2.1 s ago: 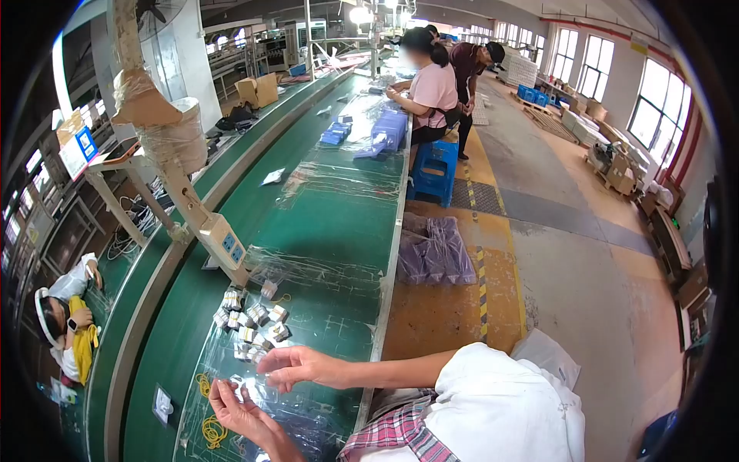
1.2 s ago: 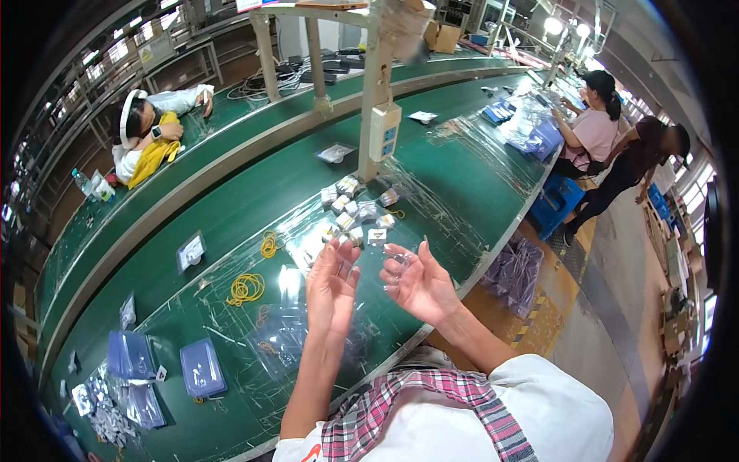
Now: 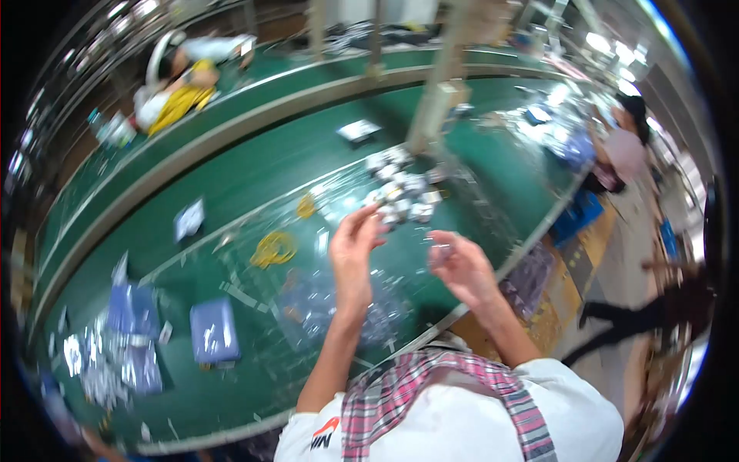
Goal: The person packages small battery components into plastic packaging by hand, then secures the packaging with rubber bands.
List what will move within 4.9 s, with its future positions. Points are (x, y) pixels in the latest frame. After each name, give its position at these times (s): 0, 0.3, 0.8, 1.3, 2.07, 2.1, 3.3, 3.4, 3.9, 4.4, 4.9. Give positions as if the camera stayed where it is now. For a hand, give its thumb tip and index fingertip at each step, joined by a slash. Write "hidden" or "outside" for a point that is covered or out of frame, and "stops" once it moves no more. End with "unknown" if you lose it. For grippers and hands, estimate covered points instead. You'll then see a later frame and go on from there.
stack of clear plastic blister shells: (214, 329) (214, 329) (198, 326) (264, 295) (310, 220) (312, 221) (268, 219) (270, 218) (280, 219) (297, 220) (277, 222)
left hand: (372, 218)/(373, 208) (241, 291)/(221, 275) (219, 329)/(177, 321) (230, 309)/(268, 266) (271, 208)/(303, 192) (273, 209)/(304, 193) (226, 216)/(263, 190) (229, 216)/(265, 191) (243, 212)/(275, 192) (257, 207)/(294, 193) (259, 211)/(267, 199)
right hand: (460, 239)/(432, 235) (445, 249)/(435, 248) (452, 249)/(454, 229) (301, 254)/(286, 230) (316, 197)/(305, 181) (314, 195)/(306, 182) (270, 142)/(265, 143) (271, 175)/(261, 169) (291, 200)/(278, 186) (298, 185)/(297, 179) (311, 219)/(304, 208)

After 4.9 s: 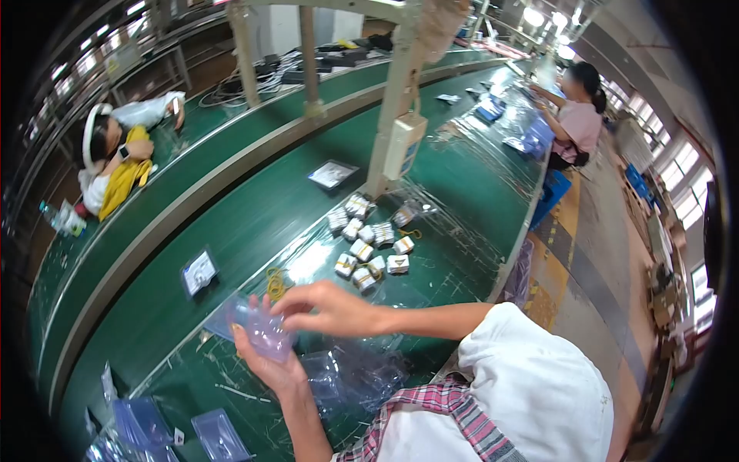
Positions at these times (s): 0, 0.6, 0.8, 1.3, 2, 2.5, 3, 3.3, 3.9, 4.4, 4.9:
stack of clear plastic blister shells: (252, 327) (242, 328) (247, 326) (270, 322) (230, 334) (241, 330) (266, 325) (233, 330) (255, 326) (241, 327) (256, 322)
clear plastic blister shell: (263, 323) (311, 186) (305, 190) (205, 286) stops
left hand: (230, 329)/(233, 303) (207, 338)/(229, 299) (207, 336)/(234, 296) (223, 323)/(260, 288) (192, 340)/(212, 305) (198, 330)/(227, 293) (224, 322)/(256, 291) (194, 333)/(216, 303) (215, 325)/(242, 290) (201, 329)/(226, 297) (213, 326)/(244, 290)
right hand: (287, 326)/(276, 313) (324, 185)/(326, 180) (317, 189)/(319, 178) (265, 298)/(246, 281) (285, 270)/(284, 268) (280, 290)/(264, 272) (266, 302)/(249, 292) (270, 285)/(270, 286) (256, 301)/(230, 284) (262, 271)/(264, 275) (250, 296)/(234, 281)

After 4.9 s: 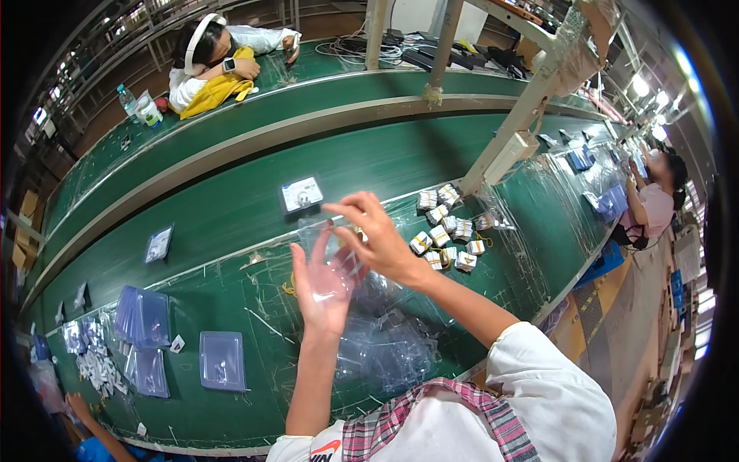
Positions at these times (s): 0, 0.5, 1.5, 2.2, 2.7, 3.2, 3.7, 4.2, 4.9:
stack of clear plastic blister shells: (331, 259) (346, 269) hidden hidden hidden hidden hidden hidden hidden
clear plastic blister shell: (447, 301) (447, 301) (447, 301) (468, 313) (466, 315) (432, 302) (389, 283) (389, 279) (472, 304)
left hand: (288, 246)/(330, 225) (296, 246)/(336, 230) (301, 322)/(276, 297) (379, 378)/(377, 346) unknown
right hand: (339, 231)/(330, 211) (345, 229)/(346, 217) (462, 304)/(464, 292) (489, 329)/(492, 317) (485, 333)/(489, 320) (452, 308)/(456, 296) (418, 293)/(419, 277) (422, 302)/(425, 283) (482, 319)/(485, 308)

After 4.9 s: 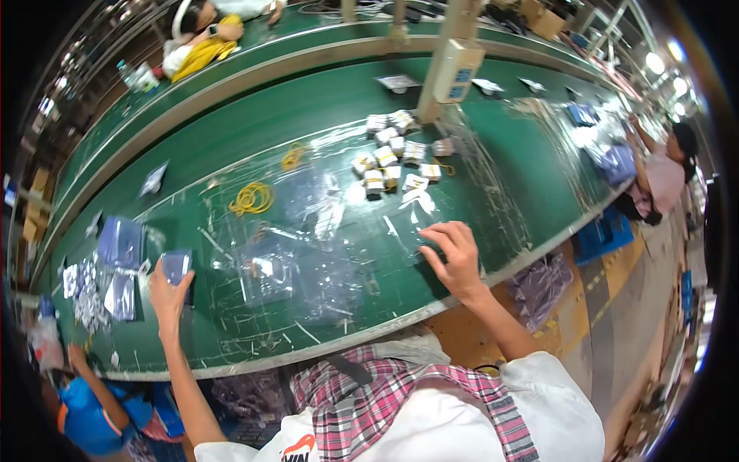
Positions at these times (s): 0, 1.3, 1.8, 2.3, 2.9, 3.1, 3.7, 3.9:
stack of clear plastic blister shells: (176, 275) (142, 279) (195, 265) (212, 218) (245, 179) (259, 180) (248, 173) (241, 176)
left hand: (189, 275)/(159, 259) (132, 279)/(140, 269) (152, 265)/(199, 234) (184, 211)/(213, 193) (219, 169)/(244, 158) (223, 167)/(257, 156) (235, 166)/(256, 157) (232, 168)/(246, 160)
right hand: (425, 249)/(427, 234) (298, 243)/(279, 240) (197, 239)/(182, 223) (227, 191)/(202, 177) (259, 154)/(251, 147) (271, 156)/(267, 147) (263, 173)/(262, 157) (261, 180)/(258, 165)

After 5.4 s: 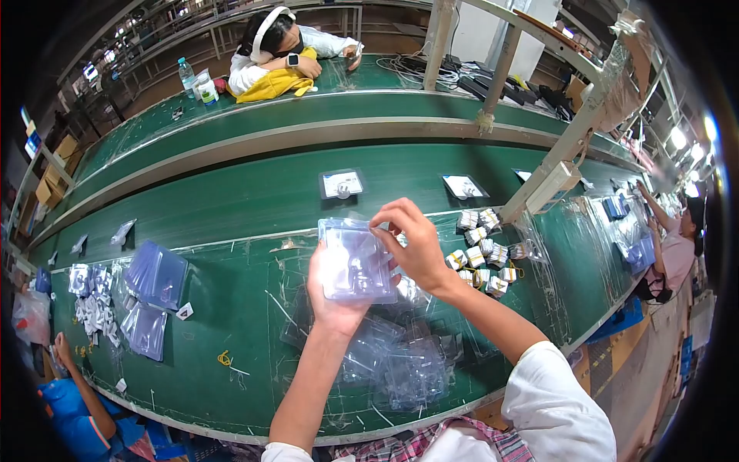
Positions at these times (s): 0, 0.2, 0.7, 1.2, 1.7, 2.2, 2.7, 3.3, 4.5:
stack of clear plastic blister shells: (356, 261) (356, 260) (356, 260) (358, 261) (372, 264) (368, 266) (349, 261) (350, 262) (383, 272)
clear plastic blister shell: hidden (393, 201) (452, 180) (436, 184) (391, 195) stops
clear plastic blister shell: hidden hidden hidden hidden hidden hidden (459, 169) (473, 174) (370, 187)
left hand: (319, 239)/(360, 226) (323, 238)/(371, 228) (321, 239)/(366, 232) (322, 238)/(371, 233) (352, 245)/(377, 237) (346, 247)/(376, 239) (317, 242)/(365, 236) (318, 240)/(363, 235) (357, 251)/(385, 240)
right hand: (377, 234)/(376, 222) (405, 203)/(402, 202) (450, 161)/(442, 160) (437, 164)/(438, 160) (394, 235)/(385, 214) (401, 238)/(394, 228) (460, 154)/(450, 144) (468, 152)/(464, 155) (406, 254)/(407, 228)

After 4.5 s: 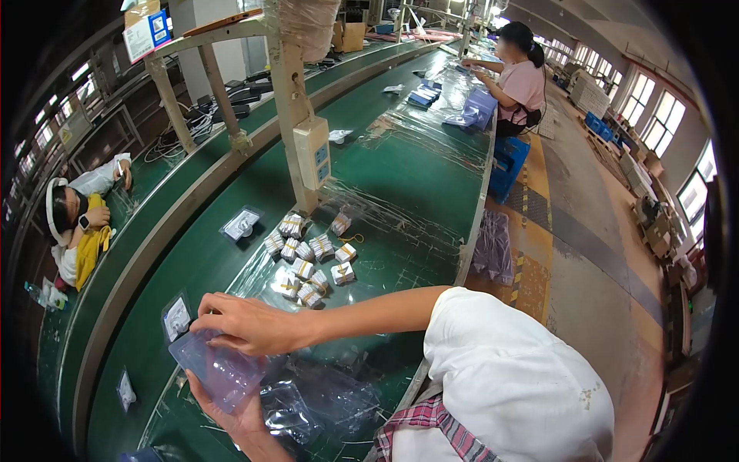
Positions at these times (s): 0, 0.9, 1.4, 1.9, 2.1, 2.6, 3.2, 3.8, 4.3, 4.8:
stack of clear plastic blister shells: (219, 366) (239, 360) (242, 362) (251, 348) (255, 341) (240, 344) (222, 345) (194, 359) (198, 358) (226, 348)
clear plastic blister shell: hidden hidden hidden hidden hidden hidden hidden (194, 289) (261, 202) (228, 232)
left hand: (186, 372)/(202, 341) (204, 363)/(228, 336) (207, 358)/(224, 335) (217, 346)/(232, 324) (225, 335)/(240, 314) (216, 341)/(228, 324) (189, 351)/(212, 315) (179, 362)/(183, 334) (170, 375)/(191, 336) (188, 357)/(218, 319)
right hand: (215, 344)/(197, 327) (231, 332)/(215, 324) (250, 353)/(225, 340) (244, 325)/(226, 308) (243, 309)/(236, 302) (236, 331)/(211, 314) (227, 314)/(214, 299) (237, 303)/(227, 300) (269, 195)/(272, 190) (212, 304)/(193, 298)

